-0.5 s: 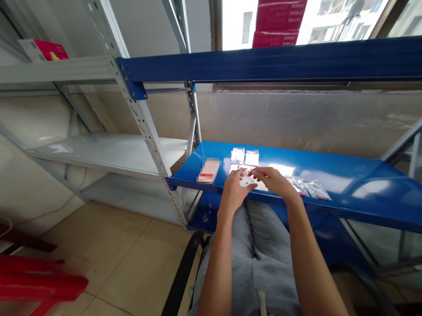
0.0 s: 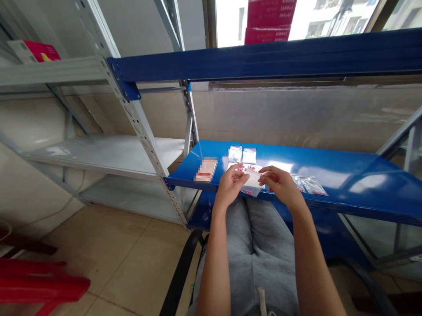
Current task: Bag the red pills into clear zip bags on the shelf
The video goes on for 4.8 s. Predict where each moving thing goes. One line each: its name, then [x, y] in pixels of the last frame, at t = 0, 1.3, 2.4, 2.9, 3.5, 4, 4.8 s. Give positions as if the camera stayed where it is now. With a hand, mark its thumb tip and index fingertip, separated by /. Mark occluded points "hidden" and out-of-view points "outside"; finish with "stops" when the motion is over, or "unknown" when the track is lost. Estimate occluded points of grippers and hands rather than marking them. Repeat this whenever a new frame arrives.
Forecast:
clear zip bag: [252, 183] [253, 183] [257, 186] [281, 186] [336, 178] [337, 183] [334, 186]
left hand: [249, 176]/[245, 166] [247, 171]/[246, 174] [256, 178]/[255, 180] [269, 174]/[270, 175] [325, 175]/[324, 167] [319, 174]/[318, 168] [250, 160]/[252, 158]
right hand: [259, 177]/[258, 173] [257, 173]/[259, 179] [258, 178]/[256, 183] [282, 189]/[276, 183] [341, 179]/[343, 179] [344, 183]/[343, 179] [253, 157]/[255, 157]

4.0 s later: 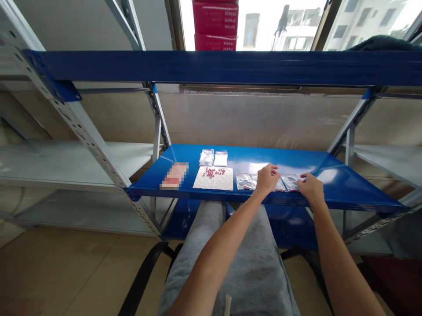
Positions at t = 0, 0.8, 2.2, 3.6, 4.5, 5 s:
clear zip bag: hidden [221, 159] [218, 183] [213, 185] [206, 188] [202, 188]
left hand: [278, 174]/[278, 170] [220, 165]/[222, 163] [219, 182]/[212, 176] [203, 183]/[204, 179] [211, 190]/[207, 174] [211, 190]/[207, 181]
right hand: [300, 181]/[301, 177] [224, 162]/[226, 161] [223, 177]/[229, 172] [221, 177]/[225, 182] [203, 183]/[209, 189] [203, 183]/[207, 192]

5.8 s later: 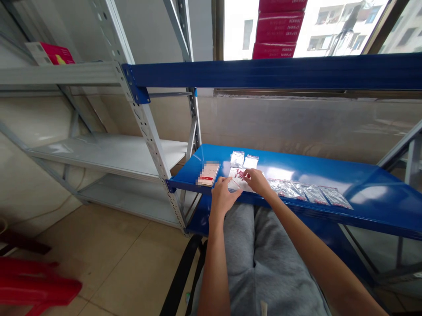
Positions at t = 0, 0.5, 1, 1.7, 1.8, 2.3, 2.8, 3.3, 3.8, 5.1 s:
clear zip bag: [233, 185] [234, 186] [235, 187] [233, 187] [234, 188] [233, 187] [237, 186] [235, 187] [236, 187] [232, 197]
right hand: [246, 178]/[243, 178] [246, 177]/[243, 178] [237, 181]/[236, 184] [246, 177]/[244, 178] [246, 177]/[245, 177] [248, 176]/[246, 178] [241, 180]/[239, 183] [245, 177]/[245, 179] [241, 180]/[241, 184] [254, 176]/[253, 177]

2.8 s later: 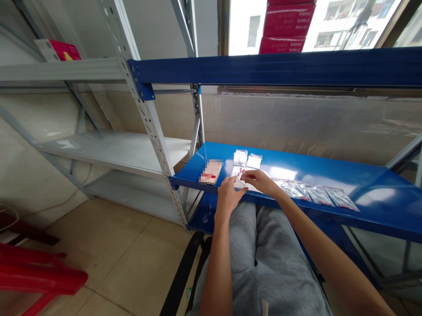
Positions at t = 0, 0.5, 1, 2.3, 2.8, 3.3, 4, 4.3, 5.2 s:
clear zip bag: [240, 184] [238, 185] [239, 185] [235, 195] [236, 190] [236, 189] [238, 190] [238, 190] [236, 193]
right hand: [244, 178]/[242, 181] [248, 176]/[248, 177] [244, 178]/[244, 182] [257, 175]/[256, 175] [248, 175]/[247, 176] [255, 171]/[252, 172] [247, 174]/[248, 177] [243, 178]/[241, 181] [254, 173]/[251, 173]

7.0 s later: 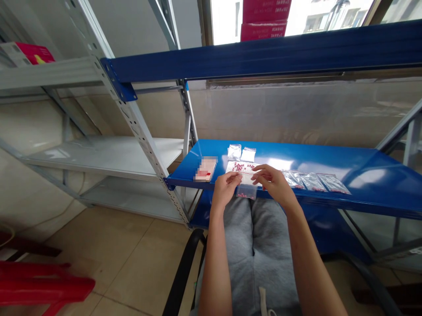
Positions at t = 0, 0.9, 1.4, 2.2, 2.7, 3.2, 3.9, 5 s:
clear zip bag: [247, 186] [247, 183] [247, 184] [249, 190] [249, 190] [250, 187] [293, 182] [371, 183]
left hand: [242, 175]/[242, 175] [243, 174]/[243, 175] [243, 174]/[244, 176] [247, 177]/[246, 179] [247, 177]/[248, 179] [249, 178]/[249, 180] [286, 171]/[287, 168] [327, 170]/[334, 164]
right hand: [254, 176]/[253, 172] [254, 175]/[256, 179] [252, 175]/[253, 180] [248, 179]/[249, 183] [247, 179]/[248, 182] [253, 178]/[252, 183] [299, 184]/[295, 173] [363, 180]/[363, 179]

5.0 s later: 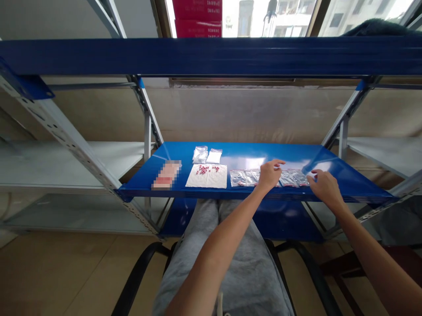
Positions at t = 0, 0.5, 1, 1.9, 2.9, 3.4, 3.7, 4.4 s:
clear zip bag: [313, 179] [294, 183] stops
clear zip bag: hidden hidden hidden [200, 156] [204, 180] [205, 194] [206, 192] [207, 189]
left hand: [280, 170]/[285, 164] [206, 179]/[210, 172] [185, 170]/[189, 164] [194, 156]/[195, 154] [193, 184]/[200, 181] [200, 186]/[207, 182] [207, 190]/[204, 176] [213, 190]/[206, 173]

